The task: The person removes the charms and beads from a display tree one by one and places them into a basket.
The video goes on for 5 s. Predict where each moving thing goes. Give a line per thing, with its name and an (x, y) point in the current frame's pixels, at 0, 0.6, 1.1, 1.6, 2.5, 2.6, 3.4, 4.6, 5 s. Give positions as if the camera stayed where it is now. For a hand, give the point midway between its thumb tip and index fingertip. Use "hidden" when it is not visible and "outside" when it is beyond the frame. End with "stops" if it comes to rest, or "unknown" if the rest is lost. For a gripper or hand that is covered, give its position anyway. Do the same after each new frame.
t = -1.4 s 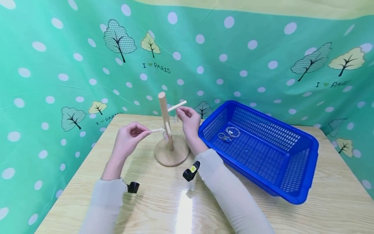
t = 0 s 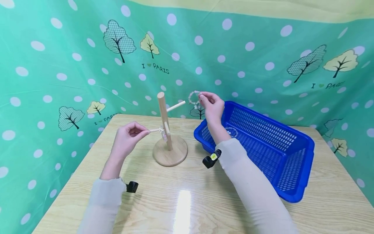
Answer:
pale beaded bracelet with dangling charms: (195, 98) (216, 97) (225, 103) (223, 119) (221, 144) (221, 143) (217, 143) stops
right hand: (199, 93) (221, 90) (229, 96) (225, 110) (222, 139) (222, 139) (216, 133) (211, 119) (207, 118)

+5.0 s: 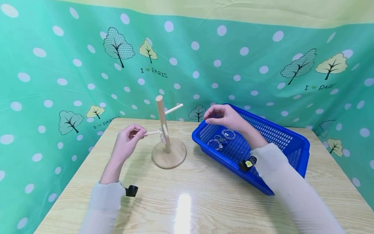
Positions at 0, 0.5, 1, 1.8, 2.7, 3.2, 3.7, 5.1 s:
pink and clear beaded bracelet: (162, 136) (162, 136) (162, 136) (162, 136) (158, 138) (161, 137) (161, 137) (145, 138)
left hand: (142, 131) (139, 130) (150, 135) (158, 136) (149, 134) (155, 140) (160, 139) (139, 136)
right hand: (204, 119) (196, 115) (186, 107) (180, 104) (180, 105) (180, 105) (180, 105) (187, 102)

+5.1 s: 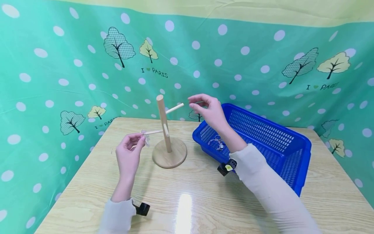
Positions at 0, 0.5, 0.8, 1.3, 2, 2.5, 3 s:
pink and clear beaded bracelet: (145, 138) (137, 135) (136, 130) (140, 124) (163, 120) (199, 126) (224, 131)
left hand: (140, 136) (131, 131) (129, 127) (133, 119) (157, 116) (195, 122) (222, 127)
right hand: (187, 101) (216, 94) (239, 95) (284, 108) (307, 129) (306, 139) (304, 141)

